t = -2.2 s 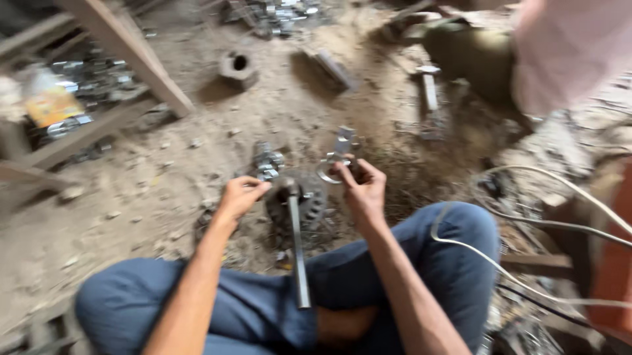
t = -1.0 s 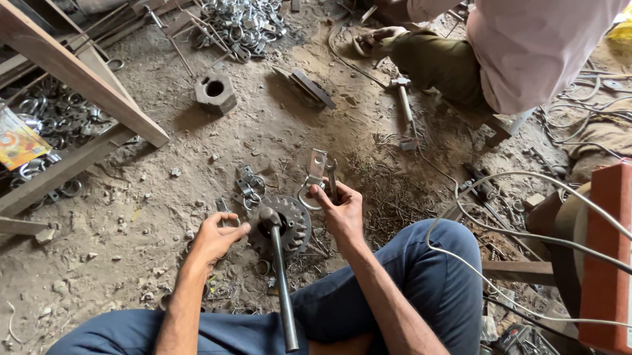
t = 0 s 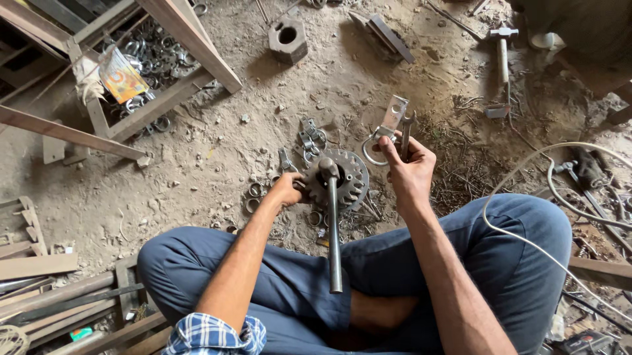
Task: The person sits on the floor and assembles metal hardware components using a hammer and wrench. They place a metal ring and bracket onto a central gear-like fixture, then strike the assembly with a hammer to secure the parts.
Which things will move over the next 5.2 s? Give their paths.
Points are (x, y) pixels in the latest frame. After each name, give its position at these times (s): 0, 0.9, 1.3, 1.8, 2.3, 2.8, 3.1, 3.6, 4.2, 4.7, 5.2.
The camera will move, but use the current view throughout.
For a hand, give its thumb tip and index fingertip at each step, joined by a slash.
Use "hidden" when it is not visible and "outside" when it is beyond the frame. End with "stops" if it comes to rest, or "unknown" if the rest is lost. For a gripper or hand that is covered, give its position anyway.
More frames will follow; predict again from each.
open-ended wrench: (406, 140) (407, 140) (407, 140) (407, 137) (405, 135) (403, 134) (392, 142) (362, 163) (372, 151) stops
silver U-shaped ring clamp: (377, 149) (379, 148) (379, 149) (378, 147) (377, 146) (375, 144) (364, 153) (343, 187) (343, 162) stops
flat metal bracket with barrel end: (393, 116) (396, 116) (396, 117) (396, 114) (394, 114) (392, 112) (375, 125) (327, 154) (303, 155) (309, 160) (303, 155)
small steel nut: hidden (309, 142) (342, 148) (343, 151) (347, 151) (344, 156) stops
left hand: (303, 199)/(309, 181) (305, 150)/(307, 145) (341, 151)/(344, 143) (336, 146)/(345, 148) (348, 152)/(349, 143) (334, 137)/(346, 144) (342, 130)/(353, 133) (325, 163)/(331, 163) (307, 157)/(309, 153) (316, 155)/(314, 147) (302, 152)/(311, 153)
right hand: (385, 138)/(386, 132) (386, 139)/(388, 132) (385, 139)/(387, 134) (385, 137)/(386, 132) (384, 135)/(384, 131) (382, 136)/(383, 131) (372, 149)/(373, 141) (344, 183)/(351, 150) (353, 158)/(353, 155) stops

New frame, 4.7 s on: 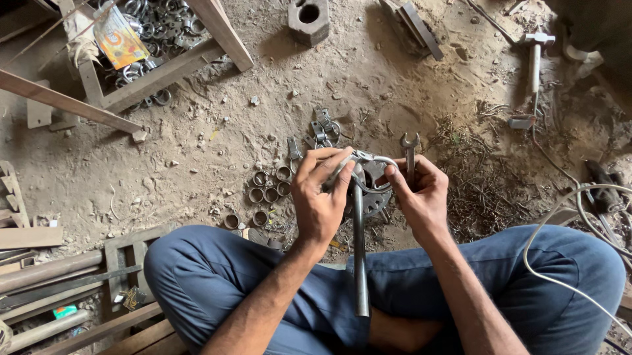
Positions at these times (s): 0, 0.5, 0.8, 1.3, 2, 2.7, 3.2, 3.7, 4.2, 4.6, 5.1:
steel-handled hammer: (359, 240) (359, 240) (359, 240) (359, 240) (359, 240) (359, 240) (359, 235) (412, 198) (422, 193) (427, 193) (414, 192)
open-ended wrench: (410, 164) (409, 166) (457, 152) (426, 160) (425, 160) (383, 207) (362, 210) (425, 176) (445, 171) (442, 171) (438, 172)
silver U-shaped ring clamp: (374, 173) (376, 175) (420, 152) (391, 171) (390, 172) (305, 156) (312, 158) (350, 180) (357, 186) (351, 185) (351, 185)
flat metal bracket with barrel end: (339, 166) (331, 159) (251, 145) (324, 162) (330, 166) (269, 147) (264, 150) (317, 161) (327, 160) (321, 158) (300, 147)
left hand: (350, 164)/(349, 154) (331, 156)/(340, 157) (250, 136)/(261, 136) (357, 172)/(348, 168) (363, 173)/(363, 167) (301, 142)/(290, 136) (295, 141)/(287, 137) (343, 167)/(338, 167) (347, 166)/(340, 166) (321, 145)/(326, 152) (304, 145)/(311, 143)
right hand: (388, 167)/(387, 166) (387, 168)/(386, 166) (436, 150)/(434, 153) (409, 161)/(407, 164) (408, 162)/(407, 165) (361, 210)/(382, 225) (348, 224)/(359, 234) (400, 188)/(400, 198) (417, 179)/(413, 186) (415, 172)/(416, 191) (397, 180)/(398, 189)

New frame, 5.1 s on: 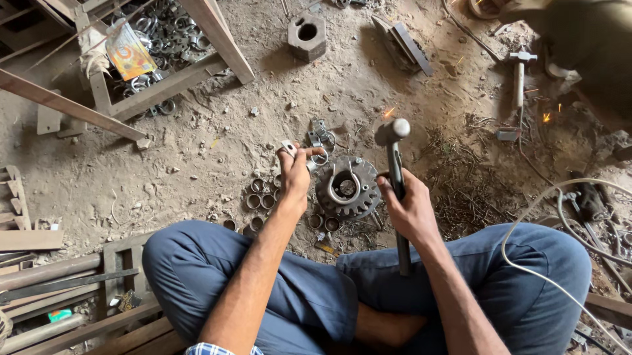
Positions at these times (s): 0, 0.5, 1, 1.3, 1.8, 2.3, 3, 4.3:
steel-handled hammer: (398, 189) (407, 181) (397, 168) (396, 168) (368, 175) (355, 177) (410, 169) (432, 169)
open-ended wrench: (419, 171) (415, 171) (396, 170) (385, 170) (366, 169) hidden hidden hidden
flat metal bracket with barrel end: (294, 152) (313, 145) (325, 152) (327, 159) (329, 164) (326, 165) (315, 140) (342, 155)
left hand: (298, 150)/(304, 148) (317, 146)/(319, 140) (324, 157)/(319, 155) (326, 164)/(323, 159) (319, 164)/(320, 160) (317, 164)/(320, 163) (320, 155)/(314, 145) (336, 161)/(343, 151)
right hand: (383, 180)/(385, 188) (388, 172)/(391, 179) (387, 170)/(403, 146) (388, 170)/(400, 148) (365, 181)/(366, 150) (361, 187)/(349, 159) (401, 161)/(425, 131) (418, 161)/(444, 132)

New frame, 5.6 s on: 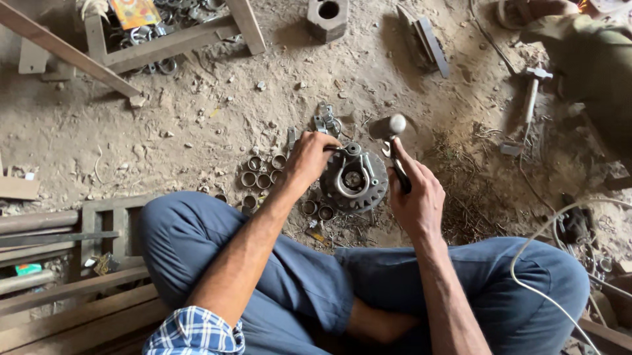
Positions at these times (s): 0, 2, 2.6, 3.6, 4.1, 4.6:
steel-handled hammer: (398, 168) hidden hidden hidden hidden outside
open-ended wrench: (393, 161) hidden (351, 198) (460, 177) (479, 178) (465, 173)
silver U-shaped ring clamp: (352, 177) (352, 177) (355, 172) (433, 147) (451, 151) (433, 150)
flat metal bracket with barrel end: (341, 150) (339, 125) (323, 125) (345, 172) (348, 173) (359, 174)
left hand: (334, 151)/(340, 142) (335, 136)/(329, 118) (342, 120)/(336, 137) (348, 180)/(355, 173) (345, 184)/(353, 179) (373, 184)/(370, 177)

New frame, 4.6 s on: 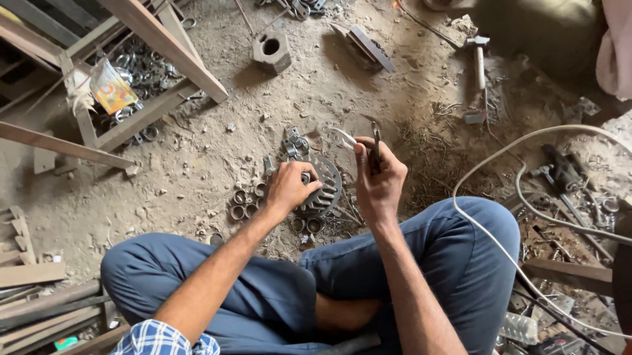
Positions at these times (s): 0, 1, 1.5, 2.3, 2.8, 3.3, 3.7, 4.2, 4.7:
open-ended wrench: (375, 152) (355, 156) (359, 172) (351, 169) stops
silver U-shaped ring clamp: (345, 139) (364, 146) (374, 172) hidden hidden hidden hidden hidden hidden
flat metal bracket with barrel end: (305, 177) (281, 170) (263, 157) (259, 153) (257, 150) (259, 148) (259, 148) (263, 153) (264, 152)
left hand: (321, 184)/(317, 178) (299, 171)/(307, 169) (281, 144)/(282, 146) (276, 140)/(279, 141) (272, 136)/(277, 136) (273, 136)/(278, 137) (273, 135)/(280, 137) (279, 139)/(284, 140) (279, 139)/(285, 140)
right hand: (357, 145)/(357, 140) (359, 161)/(356, 145) (360, 176)/(358, 165) (363, 158)/(360, 150) (304, 187)/(327, 185) (304, 184)/(335, 186) (308, 181)/(337, 186) unknown

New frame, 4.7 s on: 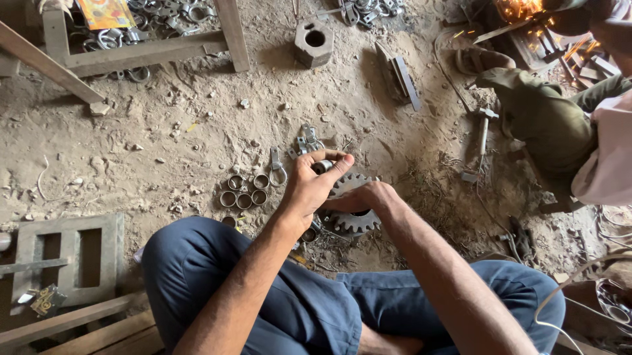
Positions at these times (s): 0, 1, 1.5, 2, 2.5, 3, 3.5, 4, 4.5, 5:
flat metal bracket with barrel end: (322, 167) (326, 166) (318, 165) (317, 165) (315, 166) (313, 166) (319, 177) (329, 180) (326, 179) (333, 203)
left hand: (349, 161)/(348, 163) (353, 162)/(351, 163) (349, 162)/(348, 161) (347, 162)/(345, 160) (345, 160)/(343, 161) (341, 159)/(340, 163) (344, 173)/(340, 174) (356, 172)/(352, 175) (351, 173)/(348, 177) (340, 169)/(343, 176)

